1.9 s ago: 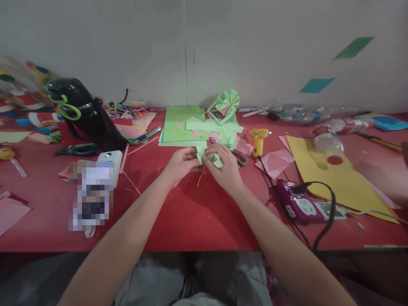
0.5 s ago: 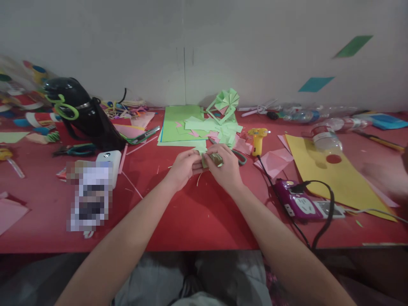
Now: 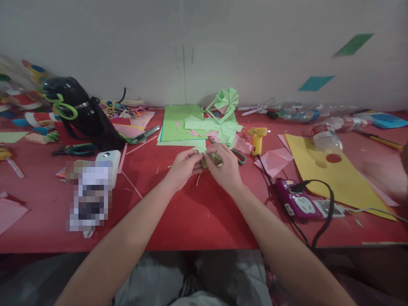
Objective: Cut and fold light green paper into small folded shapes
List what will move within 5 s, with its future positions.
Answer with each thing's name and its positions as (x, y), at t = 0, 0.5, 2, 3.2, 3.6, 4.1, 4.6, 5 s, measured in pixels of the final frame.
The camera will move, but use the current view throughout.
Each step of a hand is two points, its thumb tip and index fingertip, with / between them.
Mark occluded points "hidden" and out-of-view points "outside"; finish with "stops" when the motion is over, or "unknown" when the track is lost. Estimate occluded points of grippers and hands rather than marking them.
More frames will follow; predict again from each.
light green folded paper: (206, 159) (206, 159) (207, 149) (211, 152) (211, 152) (211, 151) (206, 153) (205, 150)
left hand: (206, 154)/(200, 158) (206, 156)/(199, 158) (200, 151)/(203, 149) (204, 155)/(201, 150) (206, 156)/(201, 153) (206, 157)/(200, 153) (200, 149)/(197, 155) (201, 150)/(196, 158)
right hand: (208, 154)/(207, 157) (207, 154)/(207, 157) (204, 151)/(206, 159) (208, 149)/(206, 152) (208, 149)/(205, 150) (207, 149)/(205, 153) (200, 153)/(200, 157) (199, 156)/(200, 162)

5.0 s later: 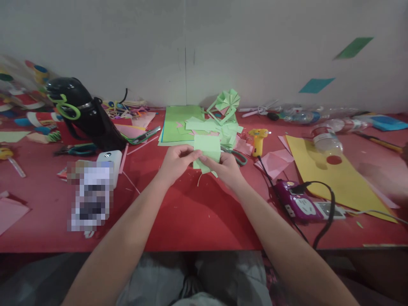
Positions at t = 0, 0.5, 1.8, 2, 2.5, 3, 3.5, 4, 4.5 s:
light green folded paper: (207, 150) (199, 140) (201, 142) (201, 141) (199, 142) (201, 143) (199, 142) (200, 155) (197, 169)
left hand: (203, 151)/(197, 159) (193, 142)/(190, 151) (197, 143)/(195, 149) (199, 143)/(196, 150) (203, 149)/(201, 149) (204, 150)/(202, 150) (200, 143)/(189, 159) (187, 139)/(176, 132) (202, 160)/(197, 161)
right hand: (200, 156)/(201, 162) (204, 153)/(205, 160) (202, 152)/(204, 159) (206, 150)/(210, 159) (204, 153)/(206, 157) (209, 149)/(206, 156) (208, 150)/(208, 159) (206, 158)/(209, 162) (200, 167)/(208, 172)

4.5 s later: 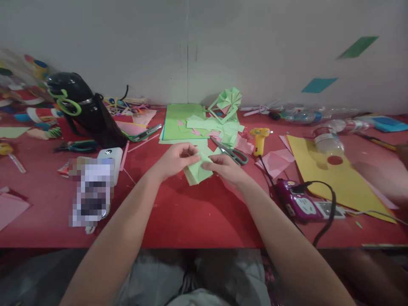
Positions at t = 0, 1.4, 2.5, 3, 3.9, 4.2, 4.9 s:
light green folded paper: (198, 167) (199, 168) (201, 149) (202, 145) (205, 155) stops
left hand: (204, 158)/(199, 159) (203, 156)/(201, 161) (197, 142)/(195, 145) (201, 150)/(192, 129) (201, 157)/(197, 148) (197, 156)/(193, 146) (195, 155)/(198, 150)
right hand: (201, 165)/(209, 171) (200, 161)/(203, 167) (214, 142)/(211, 155) (209, 153)/(213, 139) (215, 148)/(220, 144) (214, 149)/(218, 145) (213, 150)/(216, 150)

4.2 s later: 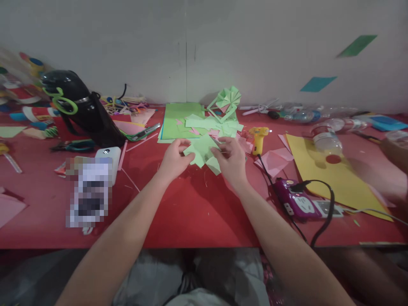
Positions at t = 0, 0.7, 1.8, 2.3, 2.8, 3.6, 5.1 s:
left hand: (195, 155)/(191, 145) (193, 155)/(197, 149) (196, 142)/(190, 140) (195, 142)/(190, 140) (190, 138)/(188, 142) (192, 141)/(188, 141) (201, 151)/(198, 149)
right hand: (213, 148)/(217, 144) (212, 149)/(215, 149) (206, 153)/(202, 150) (202, 156)/(205, 151) (199, 160)/(204, 156) (200, 160)/(204, 153) (204, 155)/(206, 148)

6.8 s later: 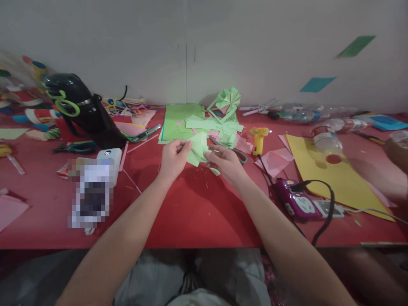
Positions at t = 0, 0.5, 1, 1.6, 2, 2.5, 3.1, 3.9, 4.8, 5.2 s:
light green folded paper: (197, 149) (198, 148) (197, 149) (195, 148) (195, 147) (194, 147) (194, 147) (202, 167) (205, 158) (206, 160)
left hand: (193, 141)/(192, 147) (200, 150)/(196, 143) (199, 149)/(194, 144) (197, 148)/(192, 143) (196, 147)/(191, 143) (196, 146)/(191, 142) (187, 138)/(186, 141) (202, 163)/(199, 144) (203, 154)/(200, 148) (204, 152)/(202, 155)
right hand: (205, 152)/(206, 148) (204, 155)/(206, 150) (201, 158)/(206, 152) (202, 160)/(205, 150) (201, 160)/(205, 157) (200, 158)/(202, 158) (201, 157)/(209, 151) (209, 157)/(202, 159) (203, 152)/(206, 152) (203, 156)/(207, 155)

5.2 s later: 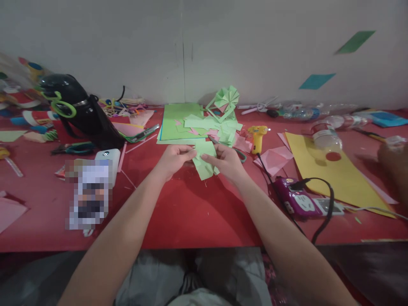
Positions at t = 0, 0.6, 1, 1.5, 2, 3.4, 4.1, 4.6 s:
light green folded paper: (205, 159) (201, 159) (201, 159) (198, 156) (200, 159) (200, 162) (200, 151) (201, 150)
left hand: (202, 152)/(200, 154) (194, 142)/(195, 152) (200, 156)/(194, 148) (201, 156)/(199, 147) (201, 159)/(198, 148) (197, 158)/(197, 158) (200, 156)/(200, 152) (189, 153)/(199, 154)

